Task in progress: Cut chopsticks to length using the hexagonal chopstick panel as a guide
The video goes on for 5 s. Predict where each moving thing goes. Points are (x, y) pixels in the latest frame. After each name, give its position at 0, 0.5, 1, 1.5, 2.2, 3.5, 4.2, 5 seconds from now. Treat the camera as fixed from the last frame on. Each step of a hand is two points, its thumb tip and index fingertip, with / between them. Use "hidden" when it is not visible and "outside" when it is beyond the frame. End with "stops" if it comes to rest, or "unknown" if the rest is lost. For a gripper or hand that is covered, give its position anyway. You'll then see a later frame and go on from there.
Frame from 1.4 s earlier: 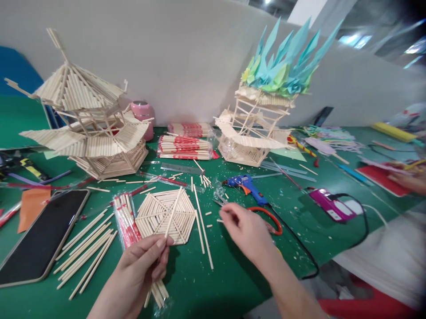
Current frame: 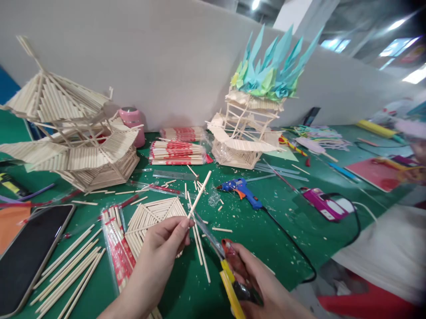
red and yellow handled scissors: (226, 264) (222, 262) (223, 266) (221, 267) (218, 270) (221, 277) stops
longer wooden chopstick piece: (197, 200) (207, 209) (213, 213) (213, 213) (217, 216) stops
left hand: (192, 219)/(194, 236) (192, 230)/(191, 248) (192, 234)/(194, 253) (192, 234)/(195, 254) (189, 233)/(195, 244) (196, 236)/(194, 256) (193, 233)/(193, 247) (189, 237)/(196, 247)
right hand: (230, 247)/(219, 247) (222, 300)/(216, 251) (219, 299)/(213, 252) (217, 298)/(213, 252) (200, 285)/(207, 253) (204, 273)/(207, 262) (203, 285)/(208, 265) (205, 267)/(206, 267)

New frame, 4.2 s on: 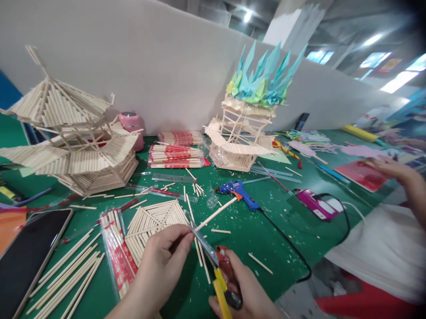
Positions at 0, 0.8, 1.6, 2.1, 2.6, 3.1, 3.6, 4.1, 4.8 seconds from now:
red and yellow handled scissors: (220, 271) (219, 274) (220, 275) (222, 276) (221, 276) (221, 276) (235, 261) (235, 260) (242, 226)
longer wooden chopstick piece: (214, 215) (215, 217) (216, 219) (215, 219) (213, 220) (213, 219) (178, 189) (178, 197) (214, 223)
left hand: (194, 233)/(195, 247) (191, 238)/(198, 247) (196, 234)/(193, 253) (197, 238)/(190, 255) (199, 235)/(192, 254) (199, 234)/(193, 250) (174, 209)/(172, 222) (182, 218)/(173, 234) (206, 249)/(212, 263)
right hand: (204, 285)/(209, 266) (206, 268)/(207, 269) (218, 254)/(218, 272) (207, 285)/(210, 264) unknown

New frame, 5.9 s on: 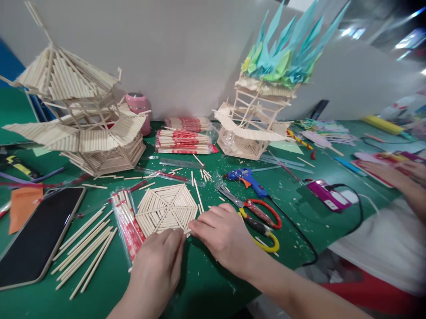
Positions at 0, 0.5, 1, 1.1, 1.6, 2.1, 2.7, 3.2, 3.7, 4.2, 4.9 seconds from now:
longer wooden chopstick piece: (186, 232) (185, 233) (170, 222) (169, 224) (158, 240) (167, 237) (170, 237) (172, 240) (178, 218) (172, 224) (162, 233)
short wooden chopstick piece: (190, 231) (189, 233) (174, 221) (174, 220) (164, 240) (169, 235) (172, 235) (176, 237) (181, 216) (176, 222) (167, 232)
left hand: (181, 238)/(185, 247) (178, 239)/(182, 248) (170, 223)/(176, 229) (168, 221)/(174, 230) (163, 214)/(168, 206) (171, 218)/(174, 202) (175, 220)/(177, 202) (176, 220)/(176, 201) (178, 224)/(179, 240) (179, 233)/(185, 227) (170, 220)/(176, 218)
right hand: (194, 230)/(192, 231) (191, 231)/(191, 234) (178, 223)/(171, 227) (176, 222)/(169, 232) (161, 219)/(155, 227) (166, 217)/(167, 227) (169, 213)/(169, 226) (172, 210)/(174, 221) (186, 208)/(182, 191) (195, 225)/(202, 234) (172, 232)/(175, 240)

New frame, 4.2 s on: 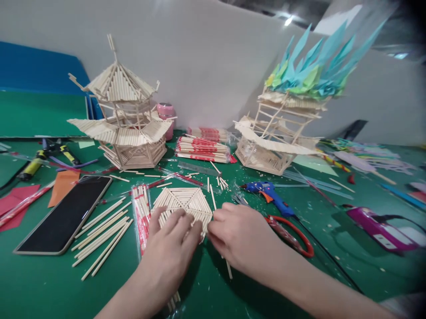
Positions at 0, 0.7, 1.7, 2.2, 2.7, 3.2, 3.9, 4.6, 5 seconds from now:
red and yellow handled scissors: (280, 229) (280, 229) (280, 229) (280, 229) (280, 229) (280, 229) (280, 229) (268, 225) (265, 227)
longer wooden chopstick piece: (188, 221) (178, 226) (185, 229) (178, 216) (194, 213) (220, 225) (219, 217) (200, 214) (193, 218)
short wooden chopstick piece: (191, 220) (182, 226) (187, 228) (181, 216) (197, 214) (224, 220) (221, 214) (197, 215) (191, 220)
left hand: (193, 232)/(199, 228) (187, 214)/(193, 214) (193, 215)/(196, 232) (187, 201)/(190, 205) (204, 197)/(209, 204) (236, 223)/(229, 254) (223, 222)/(224, 248) (209, 204)/(212, 211) (201, 208)/(205, 215)
right hand: (210, 228)/(217, 240) (188, 226)/(190, 237) (183, 212)/(183, 213) (188, 254)/(186, 266) (211, 249)/(207, 261) (222, 219)/(220, 235) (214, 214)/(211, 225) (283, 238)/(274, 219) (285, 248)/(275, 224)

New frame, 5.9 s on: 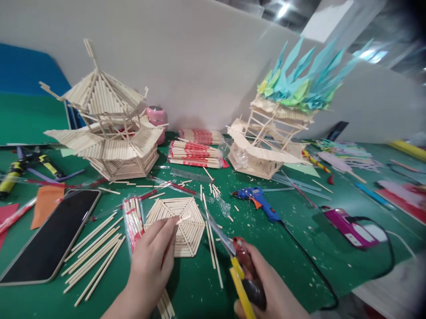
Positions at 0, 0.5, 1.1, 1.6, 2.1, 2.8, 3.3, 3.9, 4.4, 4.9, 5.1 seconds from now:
red and yellow handled scissors: (236, 260) (215, 269) (211, 270) (210, 278) (210, 278) (216, 280) (221, 282) (222, 285) (222, 286) stops
longer wooden chopstick piece: (181, 221) (182, 222) (183, 226) (186, 230) (188, 231) (191, 235) (196, 237) (199, 242) (199, 242) (199, 241) (199, 246)
short wooden chopstick piece: hidden hidden hidden hidden hidden (185, 243) (188, 243) (186, 257) (182, 255) (183, 254) (179, 252)
left hand: (172, 232)/(182, 220) (170, 233)/(181, 218) (173, 236)/(182, 223) (174, 242)/(185, 228) (175, 242)/(186, 230) (181, 244)/(190, 236) (187, 241)/(194, 253) (189, 244)/(196, 258) (192, 245)/(197, 262) (193, 244)/(198, 257) (196, 246)/(198, 263)
right hand: (232, 288)/(231, 244) (214, 277)/(212, 248) (213, 271)/(208, 251) (197, 294)/(202, 258) (199, 269)/(200, 262) (199, 289)/(206, 261) (207, 309)/(213, 263) (214, 318)/(214, 265) (206, 305)/(211, 268) (209, 309)/(214, 270) (211, 306)/(215, 269)

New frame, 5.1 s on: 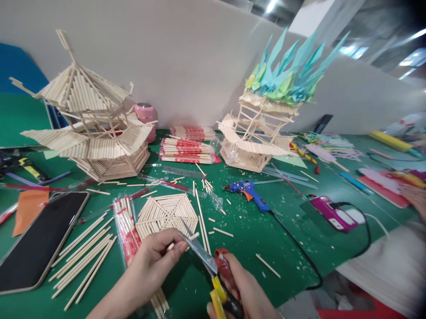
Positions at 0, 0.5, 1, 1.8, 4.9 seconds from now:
left hand: (187, 240)/(189, 257) (186, 243)/(186, 260) (188, 243)/(183, 264) (188, 242)/(185, 263) (180, 241)/(186, 242)
right hand: (204, 296)/(208, 261) (211, 303)/(212, 258) unknown

